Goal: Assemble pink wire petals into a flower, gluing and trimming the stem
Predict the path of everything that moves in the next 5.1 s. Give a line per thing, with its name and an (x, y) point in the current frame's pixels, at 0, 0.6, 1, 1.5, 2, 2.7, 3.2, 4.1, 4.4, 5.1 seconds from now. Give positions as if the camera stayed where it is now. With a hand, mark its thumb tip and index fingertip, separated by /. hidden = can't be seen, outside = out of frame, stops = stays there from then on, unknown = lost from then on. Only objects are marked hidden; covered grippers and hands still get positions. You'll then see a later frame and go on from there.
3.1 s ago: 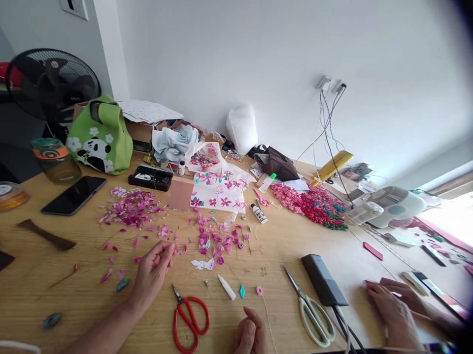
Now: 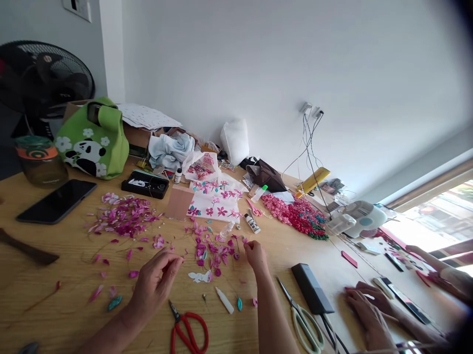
light pink wire petal flower: (245, 241) (249, 230) (202, 238) (184, 253) (177, 252) (171, 244) (170, 243) (188, 257) (185, 254) (177, 246)
left hand: (181, 260)/(182, 268) (180, 258)/(184, 256) (179, 255)/(181, 253) (186, 262)/(184, 261) (182, 258)/(178, 260) (180, 252)/(173, 258) (178, 252)/(173, 253) (192, 264)/(186, 268) (189, 261)/(183, 263) (179, 252)/(177, 252)
right hand: (244, 240)/(245, 245) (246, 231)/(246, 232) (199, 244)/(200, 244) (185, 261)/(190, 249) (182, 264)/(179, 264) (176, 262)/(177, 272) (190, 251)/(187, 265) (202, 251)/(200, 257) (203, 247)/(206, 255) (203, 251)/(203, 254)

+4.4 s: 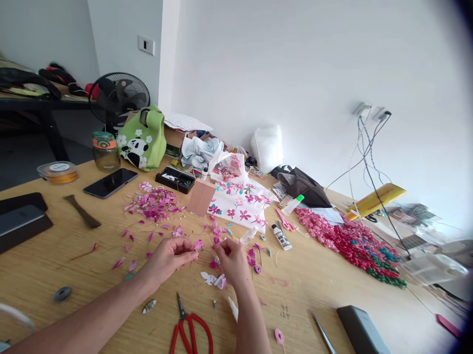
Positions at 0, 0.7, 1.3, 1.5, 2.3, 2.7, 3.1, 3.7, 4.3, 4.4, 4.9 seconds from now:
light pink wire petal flower: (198, 245) (192, 236) (197, 240) (198, 243) (194, 237) (196, 239) (198, 241) (206, 258) (209, 270) (210, 275) (210, 278)
magenta wire petal: (217, 242) (210, 247) (202, 249) (202, 251) (234, 238) (224, 248) (216, 247) (215, 247) (212, 248) (212, 248) (210, 261)
left hand: (201, 254)/(195, 255) (193, 242)/(192, 243) (195, 245)/(193, 248) (196, 248)/(193, 253) (195, 244)/(192, 245) (197, 246)/(193, 246) (197, 248)/(194, 248) (205, 257)/(203, 263) (204, 266)/(205, 272) (204, 269)/(205, 275) (204, 271)/(207, 278)
right hand: (219, 246)/(221, 256) (217, 247)/(218, 251) (208, 248)/(205, 249) (206, 247)/(206, 253) (239, 238)/(239, 241) (227, 243)/(226, 250) (218, 249)/(218, 253) (215, 252)/(215, 253) stops

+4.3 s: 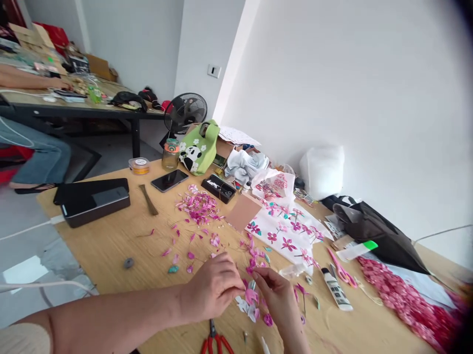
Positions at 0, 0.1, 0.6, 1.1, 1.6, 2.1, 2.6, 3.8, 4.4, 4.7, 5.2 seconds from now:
light pink wire petal flower: (251, 296) (252, 302) (253, 306) (254, 307) (253, 297) (243, 263) (241, 260) (243, 267) (233, 310) stops
magenta wire petal: (250, 270) (250, 270) (246, 283) (245, 281) (311, 262) (349, 296) hidden (300, 294) (286, 271) (252, 266) (236, 269)
left hand: (246, 288)/(246, 296) (246, 292)/(247, 300) (246, 294)/(248, 304) (247, 297)/(247, 304) (248, 291)/(247, 298) (243, 271)/(239, 272) (243, 270)/(238, 268) (242, 274)/(236, 278) (226, 303)/(227, 311) (241, 266)/(237, 278) (235, 266)/(233, 274)
right hand: (253, 273)/(251, 275) (252, 273)/(251, 274) (252, 273)/(248, 276) (252, 275)/(249, 276) (322, 282)/(315, 278) (359, 304)/(346, 296) (408, 341)/(384, 323) (308, 295)/(304, 300) (294, 270)/(291, 277) (260, 265)/(259, 275) (243, 265)/(242, 274)

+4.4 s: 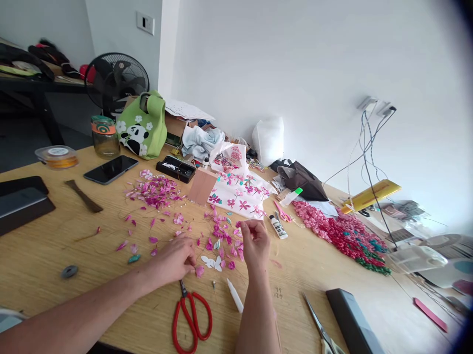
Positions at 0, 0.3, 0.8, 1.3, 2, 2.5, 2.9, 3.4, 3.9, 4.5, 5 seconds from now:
magenta wire petal: (239, 225) (211, 231) (197, 237) (195, 238) (195, 236) (200, 231) (196, 232) (197, 237) (196, 239) (196, 238) (197, 230)
left hand: (193, 268)/(195, 273) (201, 233)/(199, 244) (196, 235)/(196, 242) (196, 234)/(195, 239) (195, 231)/(193, 239) (194, 220)/(191, 237) (197, 231)/(195, 235) (196, 231)/(194, 239) (196, 235)/(193, 242) (196, 234)/(195, 239) (198, 232)/(197, 236)
right hand: (243, 222)/(242, 228) (217, 227)/(217, 235) (202, 232)/(203, 240) (202, 234)/(201, 242) (199, 231)/(199, 240) (207, 228)/(204, 236) (206, 231)/(201, 231) (201, 231)/(201, 238) (199, 232)/(198, 240) (198, 232)/(197, 239) (259, 231)/(256, 235)

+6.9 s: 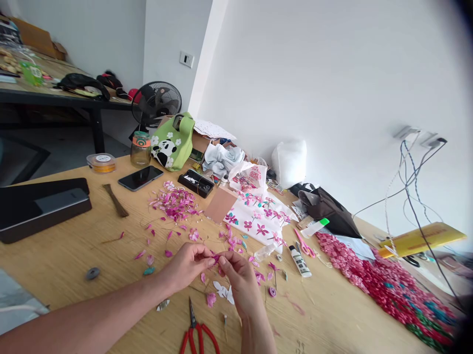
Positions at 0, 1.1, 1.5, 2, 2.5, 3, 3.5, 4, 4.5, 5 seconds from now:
left hand: (216, 260)/(216, 267) (210, 258)/(210, 265) (213, 257)/(212, 265) (208, 255)/(208, 262) (211, 255)/(211, 262) (213, 255)/(217, 254) (210, 251)/(216, 248) (218, 259)/(218, 255) (212, 259)/(218, 253) (214, 262)/(219, 253)

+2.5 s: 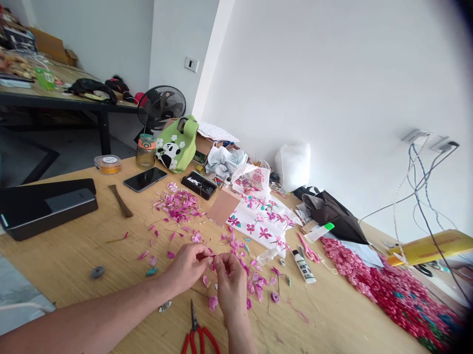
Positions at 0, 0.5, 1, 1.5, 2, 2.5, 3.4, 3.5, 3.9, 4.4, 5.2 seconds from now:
left hand: (214, 257)/(214, 264) (215, 258)/(220, 256) (213, 253)/(218, 250) (221, 262)/(221, 257) (215, 261)/(220, 255) (217, 265)/(221, 255) (214, 265)/(218, 255) (216, 265)/(217, 257) (219, 254)/(217, 263) (220, 263)/(215, 268) (220, 262)/(217, 265)

